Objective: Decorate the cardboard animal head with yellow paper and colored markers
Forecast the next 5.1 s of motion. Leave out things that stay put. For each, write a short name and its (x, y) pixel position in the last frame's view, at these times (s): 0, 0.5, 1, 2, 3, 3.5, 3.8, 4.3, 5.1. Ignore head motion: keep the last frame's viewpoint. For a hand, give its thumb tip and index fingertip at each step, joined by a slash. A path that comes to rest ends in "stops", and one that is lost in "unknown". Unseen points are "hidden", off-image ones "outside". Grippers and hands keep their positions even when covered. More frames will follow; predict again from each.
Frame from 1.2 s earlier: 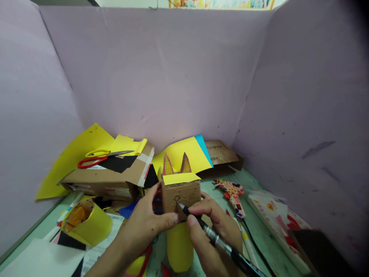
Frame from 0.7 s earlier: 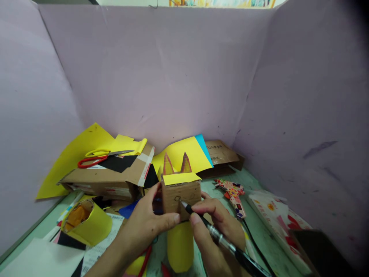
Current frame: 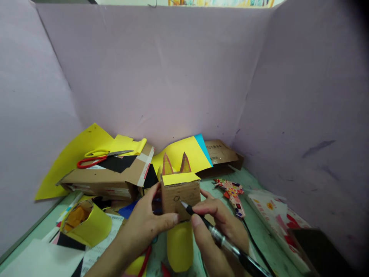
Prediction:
black pen: (224, 241) outside (277, 232) (238, 259) stops
white marker with red tip: hidden (249, 241) (249, 241) (249, 241) (249, 241) (245, 241) (247, 256) (260, 243) (272, 228)
left hand: (182, 215)/(174, 182) (182, 211)/(170, 189) (183, 210)/(173, 188) (182, 211)/(174, 188) (182, 209)/(170, 191) (183, 210)/(172, 186) stops
right hand: (198, 216)/(195, 214) (287, 178)/(285, 181) (239, 200)/(233, 194) (241, 247)/(215, 229) (260, 232)/(251, 229) (244, 240)/(235, 240) (233, 234)/(236, 240) (247, 220)/(251, 229) (229, 199)/(220, 193)

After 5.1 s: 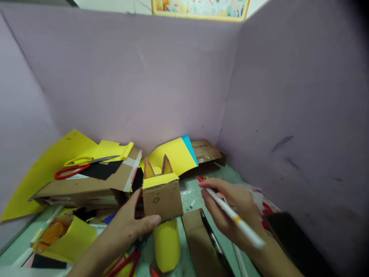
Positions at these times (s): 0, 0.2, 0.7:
black pen: (215, 242) (215, 242) (221, 247)
white marker with red tip: (231, 213) (207, 216) (186, 218)
right hand: (207, 192)/(199, 188) (212, 206)/(201, 206) (217, 242)/(214, 243)

